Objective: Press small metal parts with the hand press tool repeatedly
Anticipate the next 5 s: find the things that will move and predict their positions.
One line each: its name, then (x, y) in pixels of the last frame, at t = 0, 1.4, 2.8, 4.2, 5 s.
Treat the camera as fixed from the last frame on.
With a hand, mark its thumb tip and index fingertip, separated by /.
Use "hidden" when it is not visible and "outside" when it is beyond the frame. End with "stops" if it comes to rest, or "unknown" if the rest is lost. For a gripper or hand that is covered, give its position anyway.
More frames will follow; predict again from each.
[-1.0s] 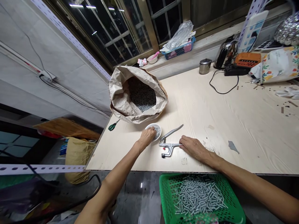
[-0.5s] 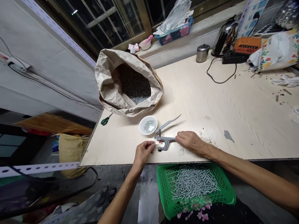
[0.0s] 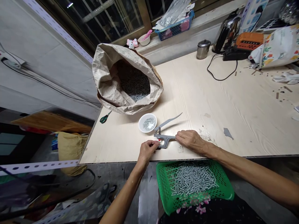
silver hand press pliers: (166, 138) (167, 144) (166, 143) (175, 136) (175, 135)
small metal pin: (159, 142) (160, 152) hidden hidden hidden
left hand: (161, 142)/(159, 145) (163, 152)/(158, 157) (153, 148)/(154, 150) (149, 124)/(150, 124) (163, 138)/(160, 137)
right hand: (178, 137)/(180, 142) (178, 144)/(175, 131) (172, 142)/(172, 140) (183, 135)/(182, 137) (180, 131)/(182, 135)

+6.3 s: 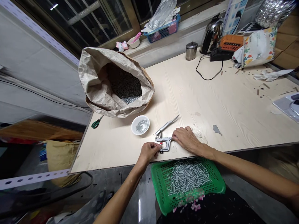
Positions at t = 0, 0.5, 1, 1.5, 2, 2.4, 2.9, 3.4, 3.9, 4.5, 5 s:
left hand: (164, 145)/(161, 150) (167, 150)/(161, 153) (163, 147)/(160, 149) (176, 139)/(175, 136) (176, 148)/(178, 145) (159, 144)/(156, 145) (155, 146)/(154, 152) (144, 134)/(146, 135) (140, 127)/(142, 128) (157, 147)/(156, 148) (160, 149)/(157, 151)
right hand: (172, 137)/(174, 138) (177, 145)/(170, 126) (178, 144)/(175, 132) (178, 137)/(179, 136) (178, 127)/(179, 128) (177, 123)/(177, 126) (177, 123)/(176, 127) (177, 124)/(176, 128) (176, 125)/(174, 127) (174, 143)/(173, 146) (174, 143)/(172, 147)

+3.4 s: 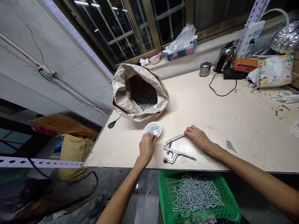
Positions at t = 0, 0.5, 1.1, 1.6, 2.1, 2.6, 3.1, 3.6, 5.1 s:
silver hand press pliers: (175, 151) (174, 151) (175, 150) (174, 151) (175, 154) (176, 153) (175, 153) (183, 147) (174, 149)
small metal pin: hidden hidden (166, 152) (167, 155) (168, 160) (169, 160) (168, 160) hidden hidden
left hand: (156, 139)/(158, 140) (153, 132)/(155, 133) (168, 153)/(166, 154) (171, 156)/(167, 157) (172, 162)/(168, 164) (172, 162)/(168, 164) (170, 160)/(167, 163) (184, 151)/(183, 142) (167, 154)/(167, 155)
right hand: (188, 134)/(187, 137) (188, 135)/(186, 136) (185, 152)/(183, 155) (185, 152)/(182, 155) (182, 160)/(181, 151) (186, 160)/(178, 138) (185, 157)/(181, 143) (189, 151)/(187, 144) (181, 148)/(182, 150)

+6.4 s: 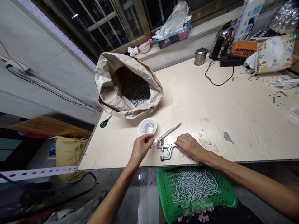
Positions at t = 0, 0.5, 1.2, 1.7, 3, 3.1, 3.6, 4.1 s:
silver hand press pliers: (169, 145) (169, 147) (169, 149) (169, 150) (171, 150) (171, 151) (171, 150) (179, 145)
small metal pin: (154, 135) (162, 153) (162, 156) (163, 157) (163, 158) (164, 157) (163, 157) hidden
left hand: (154, 138)/(154, 136) (163, 152)/(162, 154) (166, 157)/(162, 160) (167, 159)/(161, 162) (166, 158)/(163, 161) (166, 158)/(163, 161) (165, 158)/(163, 163) (182, 151)/(182, 142)
right hand: (176, 143)/(178, 146) (176, 145)/(179, 148) (176, 147)/(179, 149) (176, 149)/(179, 149) (184, 156)/(177, 131) (184, 156)/(176, 132) (184, 152)/(181, 140) (186, 153)/(183, 143)

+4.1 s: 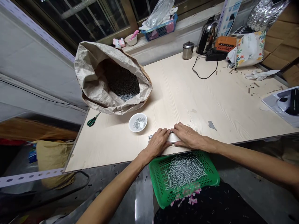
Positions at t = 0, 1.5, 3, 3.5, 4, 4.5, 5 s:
silver hand press pliers: (169, 137) (157, 139) (157, 138) (156, 139) (157, 141) stops
small metal pin: hidden hidden (147, 141) (149, 143) (150, 147) (151, 149) (151, 150)
left hand: (172, 142)/(172, 133) (150, 145)/(148, 149) (149, 142)/(148, 143) (150, 143)/(149, 145) (153, 148)/(150, 150) (153, 150)/(151, 153) (154, 149)/(151, 153)
right hand: (175, 143)/(173, 134) (170, 119)/(167, 122) (167, 140)/(166, 141) (169, 138)/(167, 143) (167, 139)/(167, 142) (166, 145)/(161, 128) (168, 143)/(161, 127)

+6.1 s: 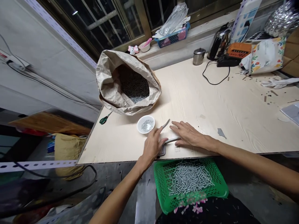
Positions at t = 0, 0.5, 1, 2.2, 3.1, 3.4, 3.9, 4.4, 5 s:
small metal pin: hidden hidden hidden hidden hidden (145, 124) (160, 142) (160, 143) (161, 149)
left hand: (165, 137)/(164, 129) (159, 149)/(160, 150) (160, 146)/(160, 147) (151, 124)/(152, 124) (145, 127)/(147, 127) (144, 125)/(146, 125) (161, 142)/(161, 144) (163, 143)/(161, 146) (165, 149)/(162, 151)
right hand: (175, 142)/(170, 129) (173, 138)/(173, 142) (177, 133)/(178, 137) (177, 121)/(170, 122) (180, 133)/(179, 136) (178, 136)/(177, 136) (174, 134)/(178, 138) (175, 136)/(177, 139) (175, 139)/(178, 142)

